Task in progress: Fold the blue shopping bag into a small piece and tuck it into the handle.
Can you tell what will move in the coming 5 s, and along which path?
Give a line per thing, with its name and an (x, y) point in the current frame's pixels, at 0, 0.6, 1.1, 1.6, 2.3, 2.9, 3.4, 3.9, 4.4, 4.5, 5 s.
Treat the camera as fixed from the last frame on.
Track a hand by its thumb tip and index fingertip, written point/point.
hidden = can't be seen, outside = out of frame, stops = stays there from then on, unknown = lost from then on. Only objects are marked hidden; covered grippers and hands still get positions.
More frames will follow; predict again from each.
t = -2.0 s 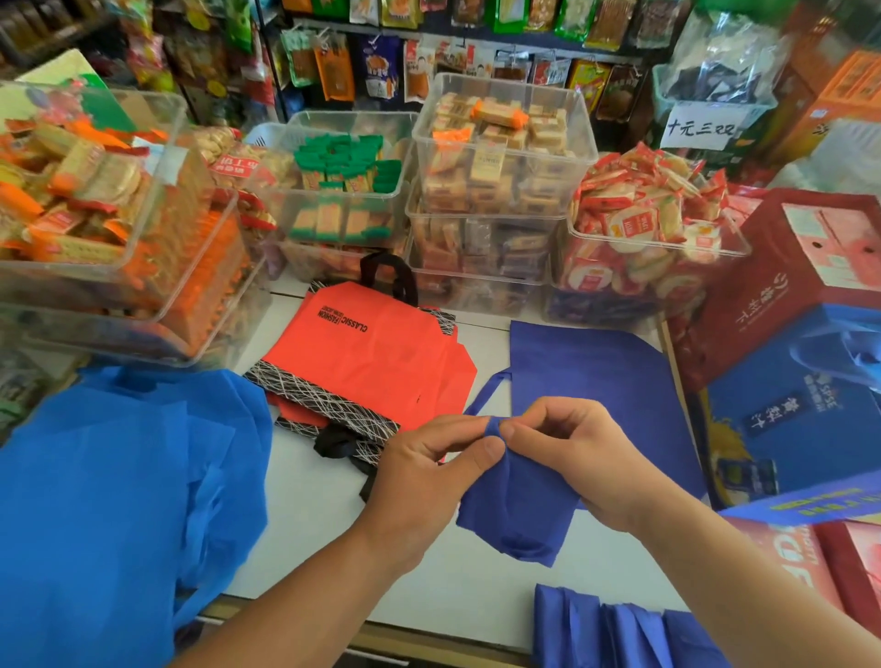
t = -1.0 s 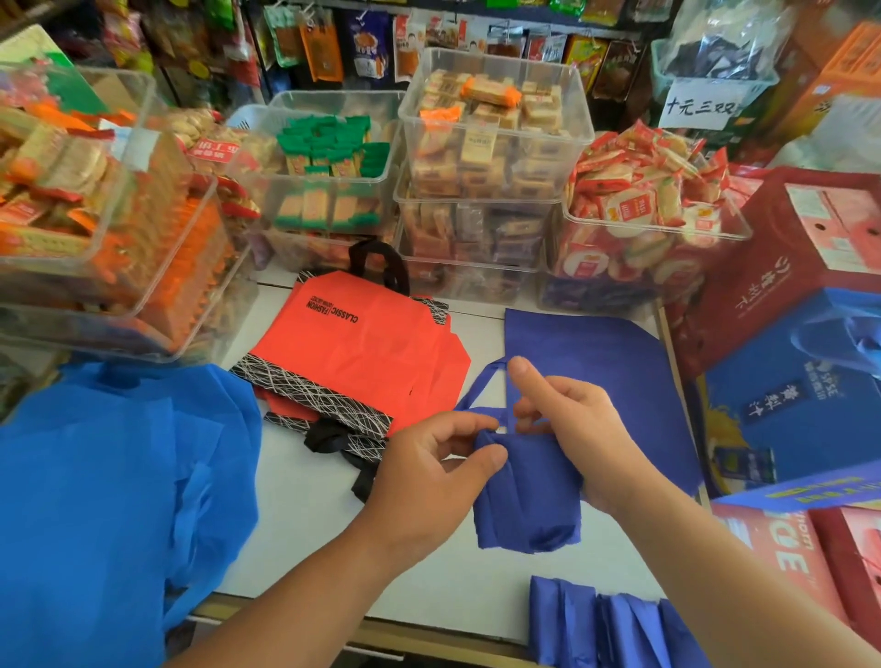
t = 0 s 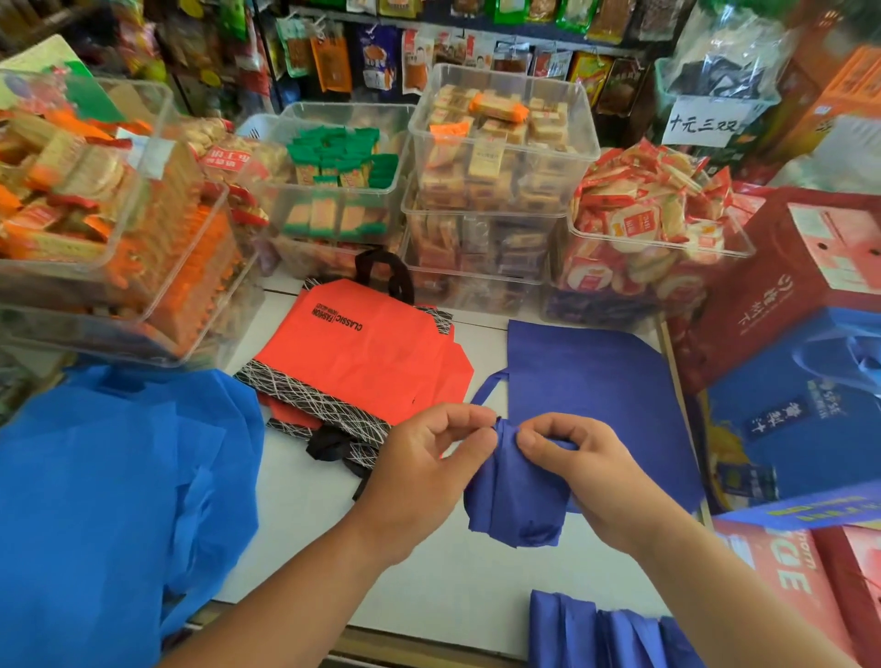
dark blue fabric shopping bag: (516, 486) (522, 489) (536, 467) (532, 478) (524, 485) (560, 508) (610, 554) (633, 550) (636, 561) (628, 559) (601, 501)
left hand: (487, 434)/(489, 416) (472, 484)/(504, 454) (488, 477)/(509, 471) (511, 506)/(505, 481) (492, 446)/(501, 423) (519, 441)/(541, 430) (571, 494)/(591, 505) (582, 505)/(607, 506) (592, 499)/(619, 502) (594, 494)/(614, 495) (584, 482)/(584, 462)
right hand: (514, 435)/(515, 450) (530, 442)/(516, 448) (549, 415)/(531, 427) (542, 431)/(528, 435) (522, 437)/(523, 444) (566, 458)/(559, 465) (617, 525)/(615, 512) (668, 531)/(649, 515) (643, 523)/(664, 531) (636, 523)/(651, 522) (649, 482)/(622, 457)

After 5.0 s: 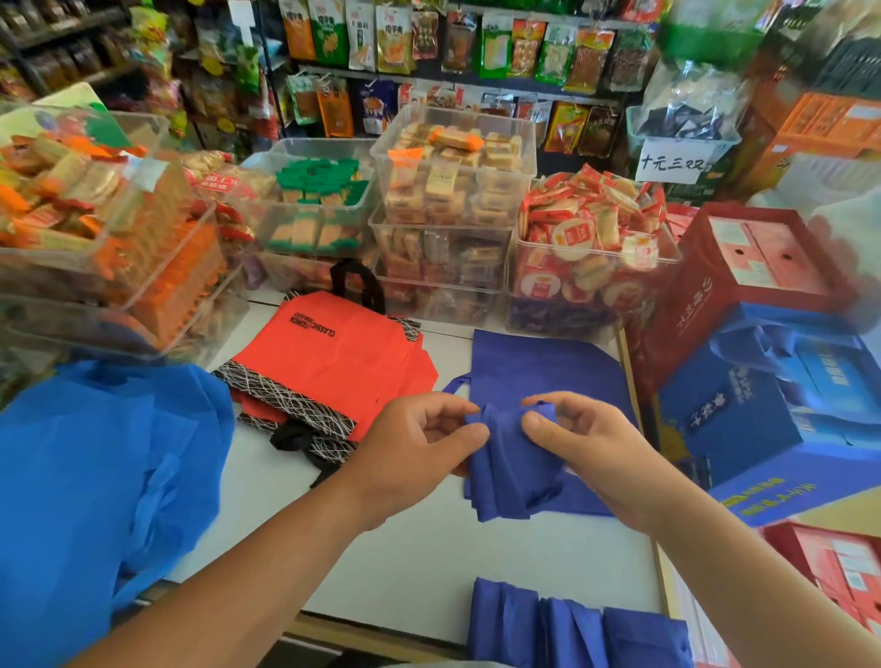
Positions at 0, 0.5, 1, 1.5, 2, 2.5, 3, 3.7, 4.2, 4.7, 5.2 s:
dark blue fabric shopping bag: (513, 464) (555, 509) (630, 538) (636, 548) (615, 555) (614, 569) (633, 575) stops
dark blue fabric shopping bag: (553, 384) (553, 384) (553, 384) (553, 384) (553, 384) (561, 410) (547, 384) (417, 388) (431, 401) (432, 402) (393, 423)
left hand: (478, 430)/(481, 415) (555, 467)/(557, 456) (634, 551)/(625, 530) (643, 558)/(633, 540) (525, 508)/(515, 488) (501, 485)/(483, 467) (491, 402)/(499, 391) (412, 479)/(405, 455) (395, 500)/(400, 485) (394, 488)/(397, 483) (331, 437)/(323, 446)
right hand: (526, 423)/(517, 413) (573, 473)/(574, 479) (660, 522)/(657, 527) (642, 539)/(651, 530) (624, 544)/(631, 506) (605, 544)/(616, 530) (533, 464)/(536, 445) (449, 461)/(445, 461) (461, 487)/(466, 479) (437, 505)/(453, 479) (490, 482)/(480, 478)

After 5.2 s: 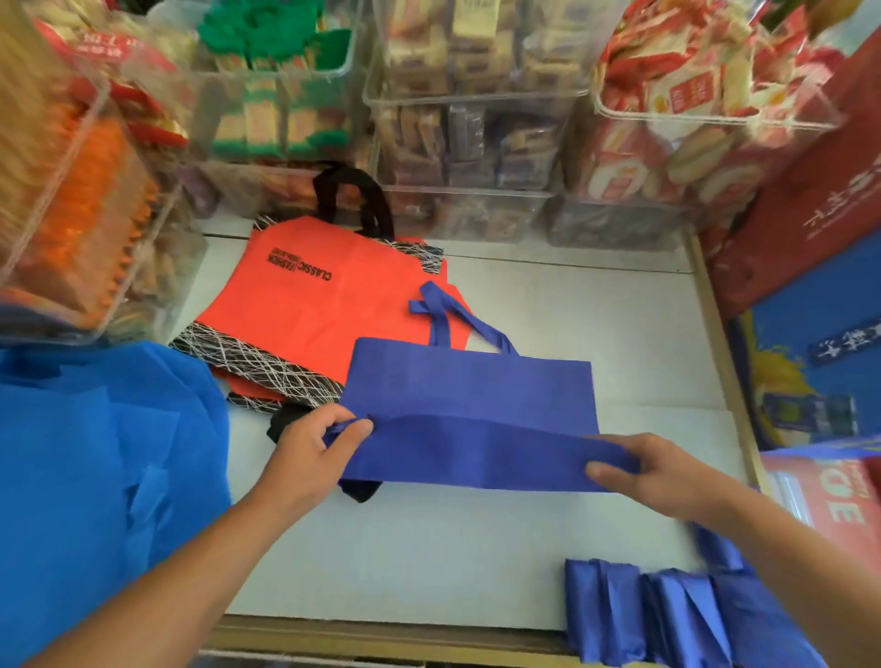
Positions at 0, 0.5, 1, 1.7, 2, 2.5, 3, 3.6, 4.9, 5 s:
dark blue fabric shopping bag: (472, 420) (513, 402) (525, 412) (506, 411) (512, 406) (525, 422) (524, 422) (536, 415) (558, 403) (557, 404)
left hand: (367, 426)/(358, 439) (411, 354)/(394, 378) (459, 401)/(460, 362) (441, 446)/(462, 405) (452, 424)/(462, 410) (456, 415)/(426, 424) (470, 425)/(477, 389) (487, 428)/(477, 383) (525, 431)/(516, 409) (528, 426)/(517, 398)
right hand: (590, 464)/(574, 458) (612, 402)/(614, 421) (600, 399)/(612, 392) (515, 422)/(531, 383) (521, 469)/(525, 419) (587, 411)/(611, 423) (570, 403)/(576, 376) (512, 436)/(522, 400) (571, 404)/(548, 409) (570, 402)/(565, 393)

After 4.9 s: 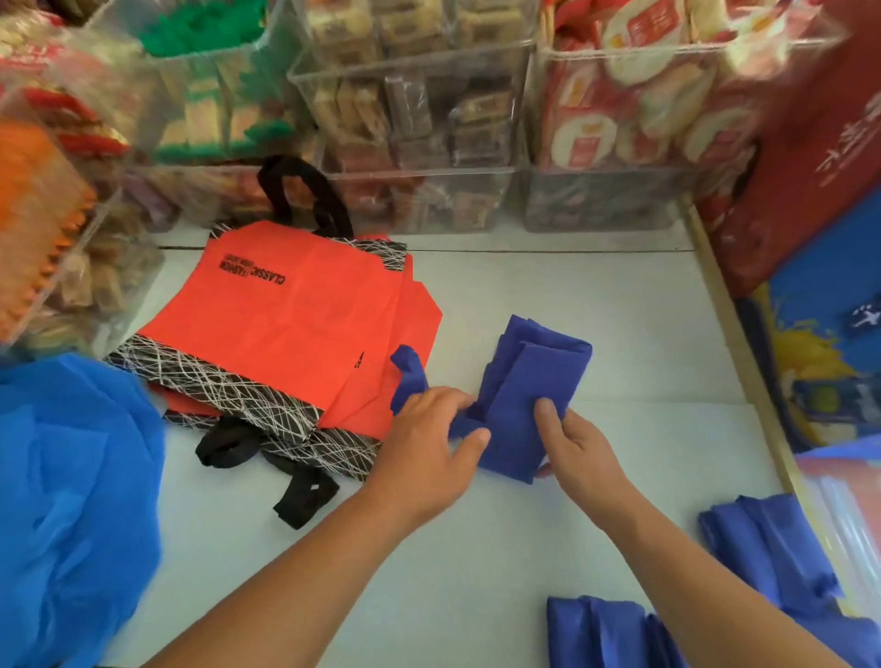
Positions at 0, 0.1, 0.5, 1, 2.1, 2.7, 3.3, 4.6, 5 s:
dark blue fabric shopping bag: (526, 399) (529, 402) (510, 403) (506, 403) (501, 405) (508, 382) (507, 376) (516, 411) (735, 474)
left hand: (484, 434)/(477, 409) (495, 430)/(484, 398) (489, 437)/(473, 404) (488, 442)/(493, 411) (490, 473)/(496, 419) (500, 372)/(477, 373) (496, 332)/(486, 316) (466, 391)/(494, 356) unknown
right hand: (541, 399)/(519, 409) (545, 399)/(541, 390) (521, 340)/(528, 330) (489, 333)/(501, 339) (496, 331)/(499, 332) (515, 342)/(505, 337) (501, 344)/(501, 342) (518, 342)/(513, 261) unknown

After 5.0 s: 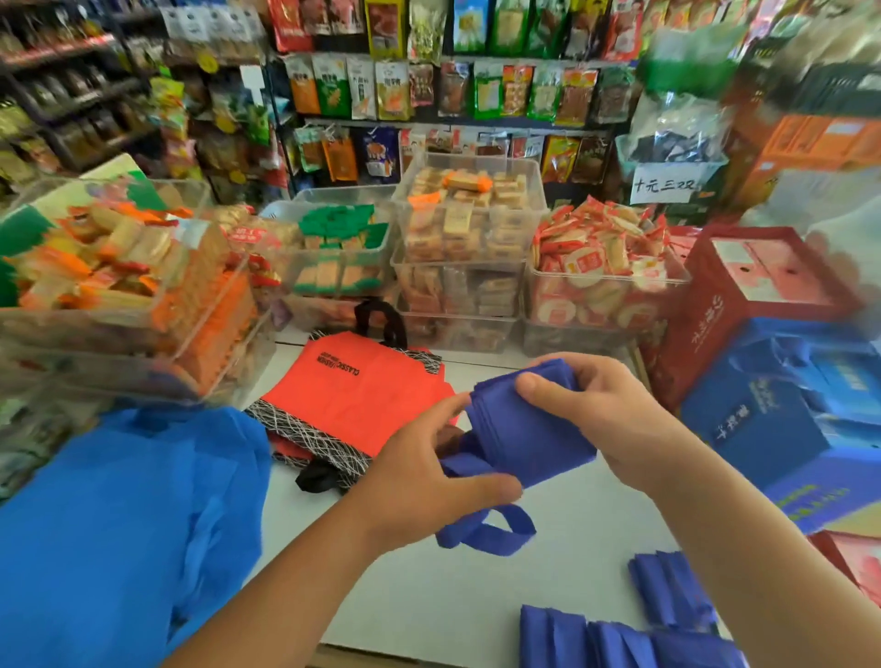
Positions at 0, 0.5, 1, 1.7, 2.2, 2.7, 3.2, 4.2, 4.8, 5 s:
dark blue fabric shopping bag: (531, 427) (625, 437) (555, 424) (549, 399) (546, 412) (555, 429) (552, 431) (488, 456) (482, 482) (494, 473)
left hand: (508, 478)/(498, 414) (450, 507)/(460, 489) (515, 474)/(516, 473) (407, 395)/(408, 394) (406, 402)/(396, 380) (422, 456)/(450, 425) (425, 467)/(424, 461) (444, 408)/(447, 429) (464, 430)/(469, 436) (462, 440)/(484, 431)
right hand: (512, 384)/(517, 387) (613, 384)/(609, 391) (544, 388)/(545, 381) (566, 364)/(562, 369) (563, 379)/(559, 387) (546, 391)/(551, 403) (546, 392)/(547, 408) (482, 444)/(491, 418) (476, 424)/(468, 430) (485, 407)/(476, 405)

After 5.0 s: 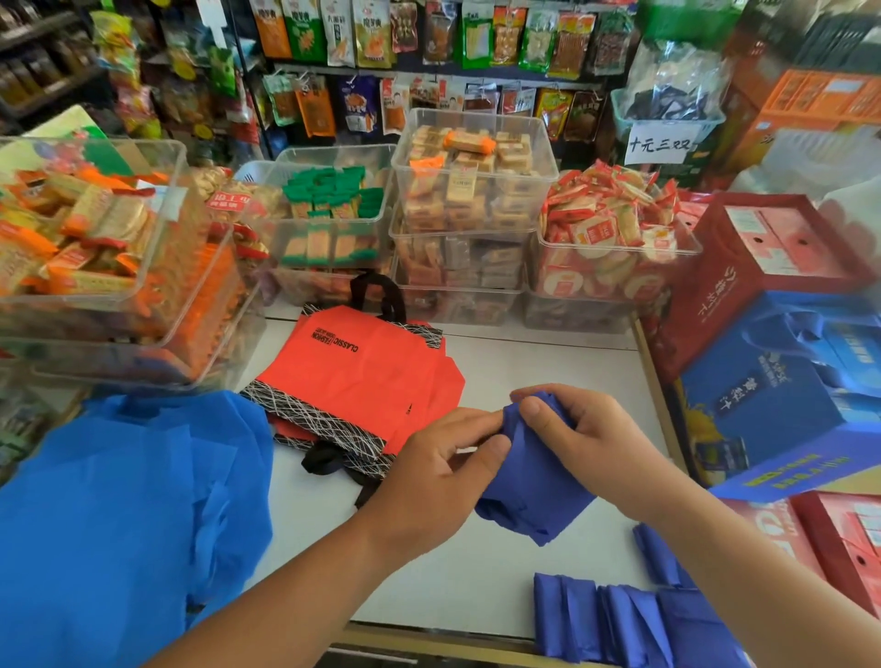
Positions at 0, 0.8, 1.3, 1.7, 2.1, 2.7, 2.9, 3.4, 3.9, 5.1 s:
dark blue fabric shopping bag: (534, 472) (520, 484) (528, 499) (540, 510) (569, 542) (584, 518) (604, 507) (635, 536) (663, 557) (674, 568)
left hand: (499, 439)/(520, 428) (495, 449)/(499, 421) (506, 446)/(511, 420) (513, 454)/(521, 433) (556, 471)/(534, 445) (565, 454)/(560, 429) (575, 464)/(575, 430) (586, 484)/(588, 457) (608, 491)/(609, 502) (581, 489)/(599, 503)
right hand: (520, 403)/(510, 400) (519, 431)/(512, 408) (518, 443)/(509, 435) (536, 453)/(544, 454) (560, 479)/(570, 481) (593, 468)/(578, 454) (606, 458)/(602, 451) (614, 476)/(616, 476) (621, 498)/(653, 495) (630, 503)/(653, 504)

